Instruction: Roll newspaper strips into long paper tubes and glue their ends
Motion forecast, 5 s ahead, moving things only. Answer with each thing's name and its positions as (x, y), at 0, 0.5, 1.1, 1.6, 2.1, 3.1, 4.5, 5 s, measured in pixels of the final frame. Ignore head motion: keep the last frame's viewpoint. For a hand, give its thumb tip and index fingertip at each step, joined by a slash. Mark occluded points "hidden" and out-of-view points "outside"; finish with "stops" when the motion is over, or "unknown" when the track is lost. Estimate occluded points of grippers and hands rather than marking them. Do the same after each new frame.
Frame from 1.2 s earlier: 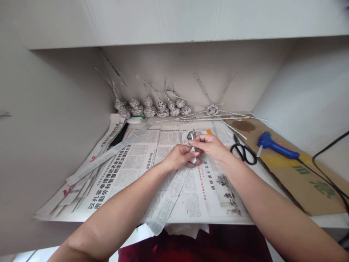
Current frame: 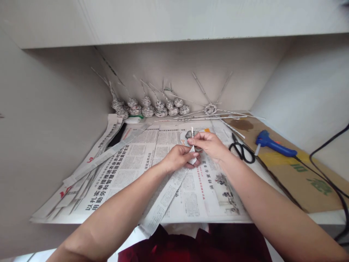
newspaper strip rolled into a tube: (172, 188) (173, 186) (174, 183) (176, 181) (179, 178) (183, 173) (192, 164) (193, 163)
right hand: (189, 140)/(193, 143) (189, 139)/(191, 142) (191, 138)/(195, 141) (192, 138)/(192, 141) (193, 136)/(195, 139) (195, 134)/(196, 137) (195, 140)/(192, 135) (196, 138)/(196, 131)

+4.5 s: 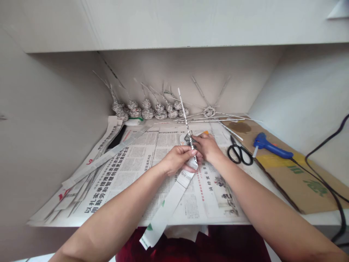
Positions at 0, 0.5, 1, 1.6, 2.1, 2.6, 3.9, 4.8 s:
newspaper strip rolled into a tube: (191, 166) (192, 165) (194, 162) (194, 162) (196, 162) (197, 162) (198, 159) (198, 158)
left hand: (199, 152)/(201, 156) (198, 151)/(200, 155) (201, 155)/(201, 158) (201, 157)/(202, 159) (203, 158)/(203, 162) (203, 157)/(204, 163) (203, 158)/(206, 163) (206, 162)/(207, 166)
right hand: (194, 142)/(190, 137) (195, 140)/(194, 133) (189, 140)/(188, 144) (190, 141)/(190, 144) stops

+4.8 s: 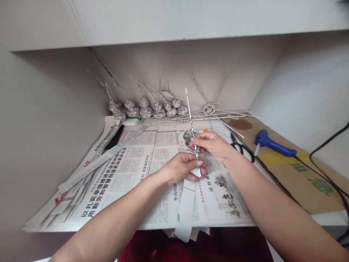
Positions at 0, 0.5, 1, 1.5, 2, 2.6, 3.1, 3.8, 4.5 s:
newspaper strip rolled into a tube: (197, 158) (195, 156) (196, 156) (198, 157) (198, 156) (198, 154) (197, 153) (198, 150) (198, 149)
right hand: (190, 140)/(192, 144) (189, 139)/(189, 145) (193, 135)/(188, 140) (193, 136)/(192, 143) (196, 135)/(193, 140) (196, 134)/(194, 139) (198, 132)/(193, 136) stops

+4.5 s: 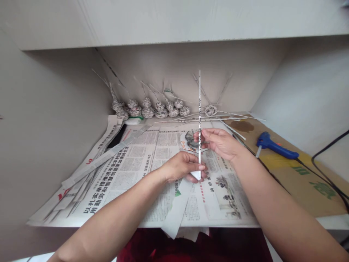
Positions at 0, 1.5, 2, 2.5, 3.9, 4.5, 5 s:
newspaper strip rolled into a tube: (200, 149) (203, 146) (202, 143) (204, 140) (208, 123) (209, 118) (208, 116)

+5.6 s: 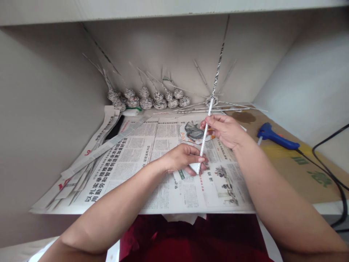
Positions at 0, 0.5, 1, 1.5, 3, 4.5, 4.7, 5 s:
newspaper strip rolled into a tube: (212, 103) (211, 100) (217, 101) (222, 98) (219, 122) (196, 182) (199, 165) (194, 180)
left hand: (209, 161)/(209, 162) (208, 162)/(209, 163) (207, 164)/(208, 163) (205, 165)/(207, 161) (145, 115)/(145, 115) (139, 117)/(137, 120) (136, 118)/(137, 120) (136, 116)/(136, 119)
right hand: (207, 118)/(203, 123) (207, 117)/(201, 122) (209, 116)/(207, 121) (214, 111)/(212, 117) (206, 115)/(199, 119) (206, 191)/(209, 201) (207, 186)/(207, 182) (202, 191)/(204, 203)

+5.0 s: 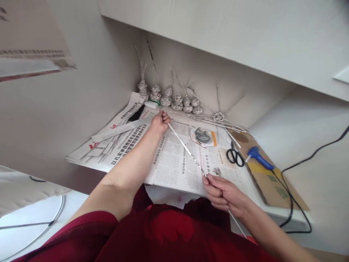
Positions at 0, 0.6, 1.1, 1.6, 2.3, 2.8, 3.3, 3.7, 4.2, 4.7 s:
right hand: (208, 176)/(207, 185) (214, 188)/(214, 199) (213, 182)/(205, 189) (208, 179)/(209, 183) (202, 172)/(203, 181) (201, 179)/(200, 183) (213, 185)/(210, 198) (215, 189)/(212, 195) (214, 188)/(207, 188) (199, 166)/(197, 175)

